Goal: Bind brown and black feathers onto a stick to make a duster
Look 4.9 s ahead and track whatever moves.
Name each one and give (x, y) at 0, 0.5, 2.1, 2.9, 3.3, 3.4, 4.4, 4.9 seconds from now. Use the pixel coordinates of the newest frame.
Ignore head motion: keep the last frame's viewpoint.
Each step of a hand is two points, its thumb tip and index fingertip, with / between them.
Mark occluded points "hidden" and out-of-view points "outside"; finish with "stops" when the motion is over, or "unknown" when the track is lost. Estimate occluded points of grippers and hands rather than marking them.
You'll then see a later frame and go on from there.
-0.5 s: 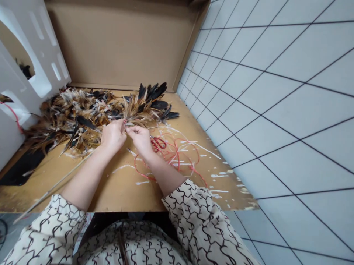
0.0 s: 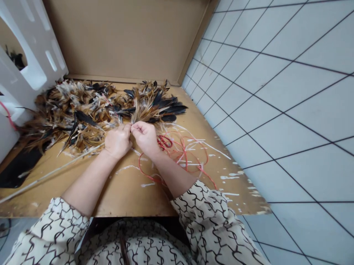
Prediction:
feather duster on a stick: (139, 117) (145, 122) (129, 113) (117, 109) (123, 111) stops
red binding string: (170, 157) (158, 160) (157, 143) (169, 147) (133, 154) (122, 159) (120, 164) (121, 164)
left hand: (127, 133)/(129, 127) (127, 135)/(134, 128) (118, 119)/(119, 121) (104, 117)/(105, 118) (112, 119)/(112, 120) (114, 120)/(114, 121) (122, 123)/(116, 125) (117, 122)/(117, 124)
right hand: (131, 128)/(131, 132) (137, 120)/(135, 125) (130, 136)/(130, 129) (181, 91)/(169, 97) (111, 124)/(108, 124) (111, 122)/(108, 125) (118, 127)/(117, 128) (119, 127)/(116, 131)

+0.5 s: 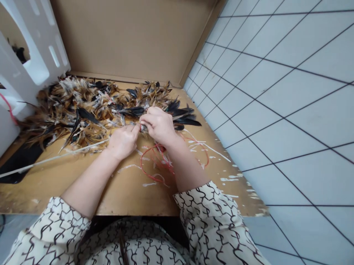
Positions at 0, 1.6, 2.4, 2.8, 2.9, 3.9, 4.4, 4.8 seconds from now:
feather duster on a stick: (149, 121) (134, 111) (121, 107) (128, 110) stops
red binding string: (159, 160) (160, 144) (171, 147) (136, 153) (125, 158) (123, 162) stops
left hand: (131, 134)/(138, 127) (123, 118)/(124, 120) (108, 115)/(109, 116) (117, 117)/(117, 118) (119, 118)/(118, 119) (126, 122)/(121, 124) (121, 121)/(121, 123) (120, 121)/(120, 123)
right hand: (142, 120)/(139, 124) (134, 135)/(134, 128) (186, 92)/(174, 98) (115, 123)/(112, 122) (116, 121)/(112, 123) (122, 126)/(121, 127) (122, 125)/(120, 130) (122, 127)/(119, 130)

